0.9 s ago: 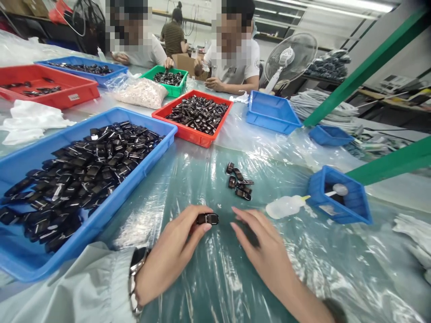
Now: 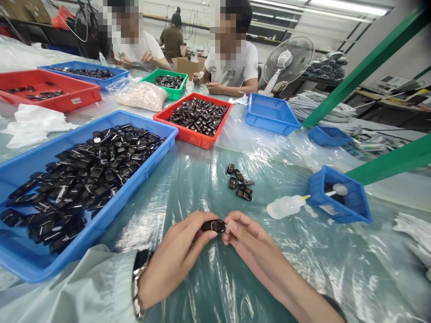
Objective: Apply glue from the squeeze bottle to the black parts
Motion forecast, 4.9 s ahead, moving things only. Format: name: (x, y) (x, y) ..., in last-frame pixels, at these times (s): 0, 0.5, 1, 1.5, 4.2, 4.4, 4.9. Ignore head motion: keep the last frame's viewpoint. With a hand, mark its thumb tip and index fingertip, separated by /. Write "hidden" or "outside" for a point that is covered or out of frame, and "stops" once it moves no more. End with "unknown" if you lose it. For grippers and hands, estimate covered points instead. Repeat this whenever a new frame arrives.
small black plastic part: (233, 183) (233, 183) (233, 183) (233, 184) (217, 243) stops
translucent glue squeeze bottle with yellow tip: (286, 207) (286, 207) (286, 207) (284, 212) (270, 258) stops
left hand: (214, 231)/(223, 224) (215, 236)/(227, 230) (176, 172)/(173, 152) (242, 184)/(238, 181) (223, 252)/(230, 237) stops
right hand: (229, 217)/(227, 227) (226, 226)/(218, 223) (326, 210)/(351, 197) (278, 209)/(278, 203) (258, 258)/(252, 242) (259, 265)/(250, 244) (260, 266)/(254, 242)

